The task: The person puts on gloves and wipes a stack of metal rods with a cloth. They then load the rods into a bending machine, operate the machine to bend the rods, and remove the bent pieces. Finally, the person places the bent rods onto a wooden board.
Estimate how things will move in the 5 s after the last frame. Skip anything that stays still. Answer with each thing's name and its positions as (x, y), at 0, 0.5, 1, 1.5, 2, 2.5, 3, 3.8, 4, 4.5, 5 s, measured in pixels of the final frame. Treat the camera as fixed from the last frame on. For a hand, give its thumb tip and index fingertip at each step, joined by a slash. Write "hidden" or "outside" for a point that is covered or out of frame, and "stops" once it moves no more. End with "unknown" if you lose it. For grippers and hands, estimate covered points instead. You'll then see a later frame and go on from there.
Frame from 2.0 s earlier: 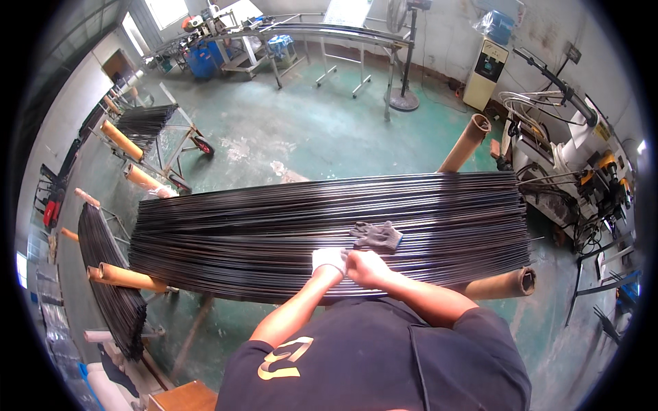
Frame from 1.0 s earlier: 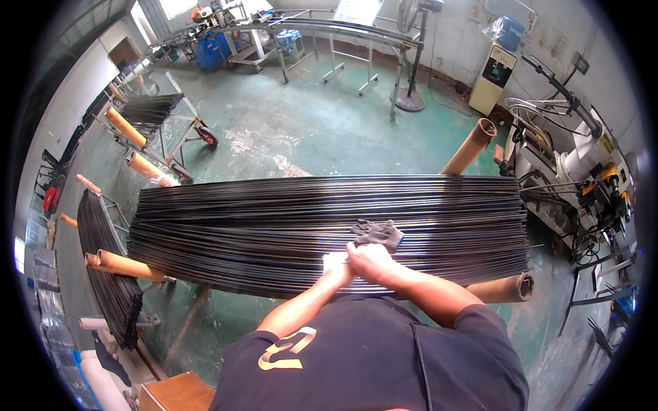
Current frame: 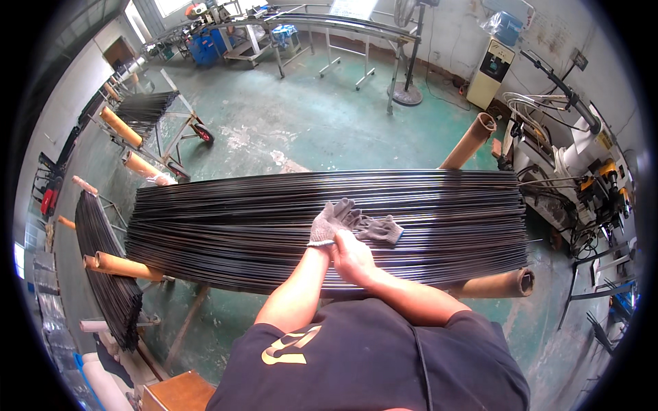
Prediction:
left hand: (328, 200)/(349, 200) (316, 187)/(336, 175) (315, 172)/(334, 158) (325, 182)/(351, 180) (326, 209)/(343, 221) (331, 221)/(338, 228) (349, 249)/(348, 261) (366, 238)/(363, 252) (361, 235)/(363, 256) (359, 239)/(358, 255) (358, 238)/(353, 243)
right hand: (331, 245)/(337, 240) (341, 237)/(350, 233) (346, 223)/(347, 219) (328, 262)/(339, 262) (323, 282)/(335, 282) (334, 267)/(339, 265) (388, 240)/(398, 235) (362, 246)/(361, 244) (361, 245)/(363, 242) (364, 239)/(368, 238) (368, 238)/(367, 238)

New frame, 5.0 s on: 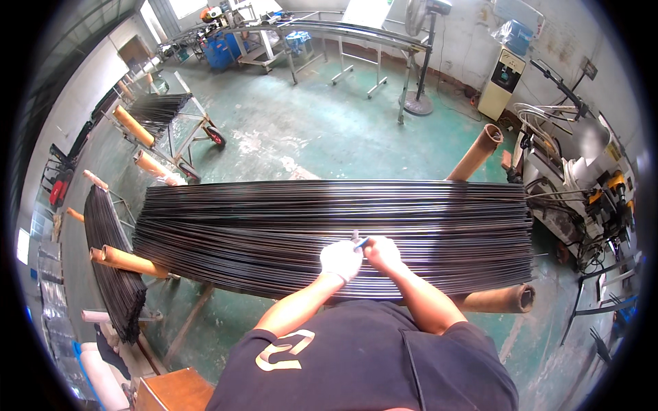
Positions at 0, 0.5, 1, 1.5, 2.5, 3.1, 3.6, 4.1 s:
left hand: (359, 247)/(355, 252) (364, 254)/(358, 261) (369, 247)/(363, 253) (376, 260)/(367, 265) (376, 254)/(370, 257) (379, 254)/(378, 255) (372, 281)/(367, 284) (344, 289)/(341, 292)
right hand: (370, 247)/(368, 247) (359, 225)/(352, 223) (371, 208)/(357, 208) (372, 216)/(358, 216) (405, 202)/(376, 196) (409, 199)/(390, 192) (370, 243)/(376, 232) (395, 255)/(398, 248)

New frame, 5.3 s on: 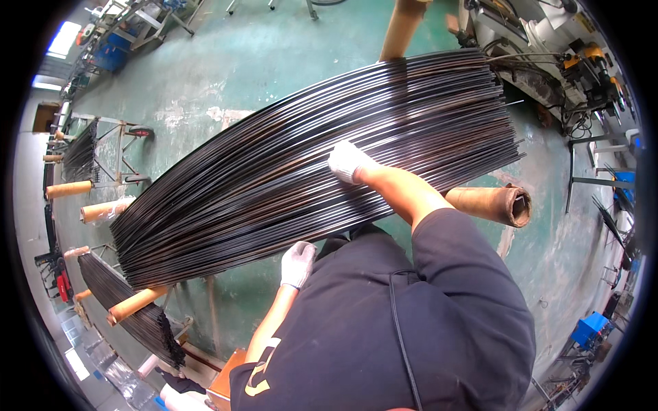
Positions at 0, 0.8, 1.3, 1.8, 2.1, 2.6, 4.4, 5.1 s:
bunch of long black metal rods: hidden hidden hidden hidden hidden (278, 249) (582, 222) (594, 129)
left hand: (310, 247)/(312, 250) (302, 259)/(304, 261) (292, 254)/(294, 256) (292, 251)/(295, 253) (290, 254)/(294, 255) (294, 253)/(298, 254) (586, 208)/(578, 210) (581, 78)/(581, 88)
right hand: (337, 166)/(341, 166) (329, 165)/(330, 148) (328, 179)/(331, 164) (330, 176)/(335, 168) (330, 174)/(336, 170) (332, 168)/(337, 168) (566, 217)/(561, 211) (601, 149)/(599, 147)

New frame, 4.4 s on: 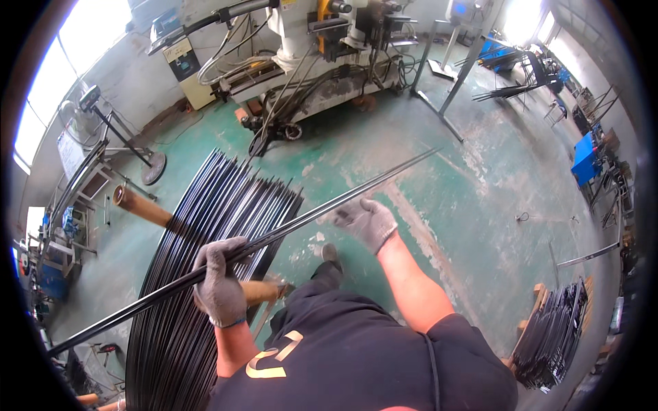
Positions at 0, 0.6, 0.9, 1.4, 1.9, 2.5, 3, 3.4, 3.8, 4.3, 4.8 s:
bunch of long black metal rods: (272, 236) (311, 100) (328, 68) (333, 41) (340, 33) (351, 37) (355, 33) (356, 34) (357, 37) (349, 34) (359, 39)
left hand: (212, 247)/(233, 246) (218, 96)/(233, 98) (242, 68)/(254, 70) (256, 54)/(263, 54) (270, 42)/(277, 42) (264, 49)/(270, 49) (285, 41)/(290, 42) (272, 44)/(278, 46) (282, 43)/(287, 46) (290, 36)/(295, 37) (282, 62)/(290, 62)
right hand: (356, 202)/(346, 204) (373, 77)/(370, 78) (384, 48)/(382, 48) (367, 23)/(365, 24) (362, 18)/(360, 20) (363, 23)/(360, 29) (361, 22)/(357, 27) (373, 22)/(370, 30) (355, 26)/(353, 32) (363, 23)/(361, 30) (371, 27)/(365, 30)

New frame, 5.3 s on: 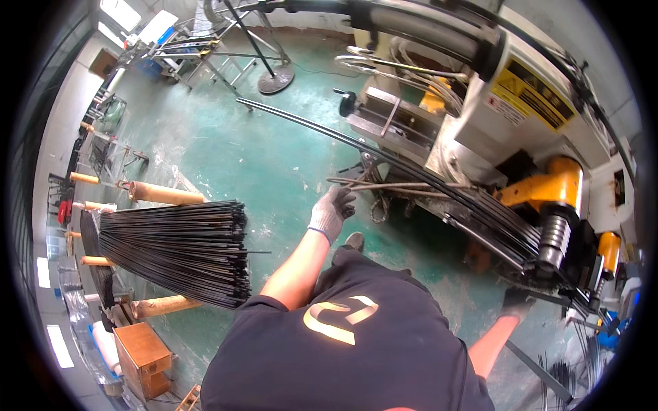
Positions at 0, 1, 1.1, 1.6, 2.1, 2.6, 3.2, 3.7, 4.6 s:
bunch of long black metal rods: (529, 247) (508, 230) (509, 238) (516, 242) (516, 242) (516, 242) (467, 206) (465, 208) (512, 245)
left hand: (332, 184)/(346, 190) (233, 98)/(242, 98) (233, 98)/(244, 96) (235, 116)/(247, 115) (245, 141)/(254, 138) (240, 104)/(247, 104) (243, 101)/(257, 103) (242, 103)/(254, 103) (278, 135)/(290, 140)
right hand: (536, 283)/(532, 277) (439, 321)/(439, 316) (437, 325)/(437, 320) (434, 333)/(435, 330) (439, 285)/(437, 288) (411, 188)/(398, 181) (433, 182)/(419, 177) (425, 182)/(419, 177) (413, 169)/(404, 167)

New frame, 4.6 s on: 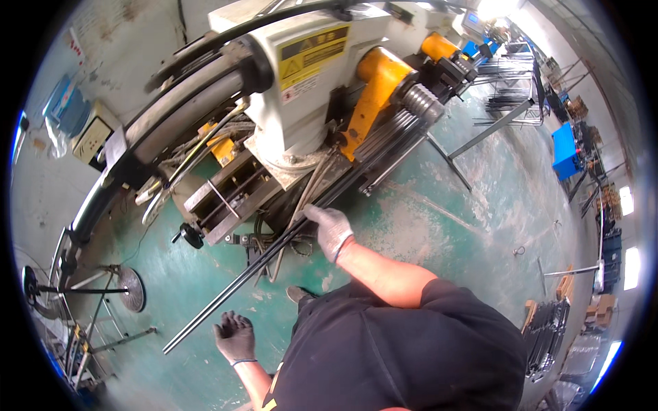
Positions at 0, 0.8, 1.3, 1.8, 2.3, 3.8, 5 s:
bunch of long black metal rods: (396, 137) (416, 104) stops
left hand: (212, 324)/(222, 314) (377, 208)/(382, 214) (420, 176)/(420, 185) (414, 168)/(409, 167) (394, 163)/(384, 165) (409, 165)/(406, 168) (471, 146)/(464, 138)
right hand: (309, 208)/(302, 215) (395, 240)/(394, 236) (426, 202)/(425, 205) (421, 198)/(417, 199) (409, 194)/(408, 195) (452, 173)/(447, 178) (476, 151)/(452, 142)

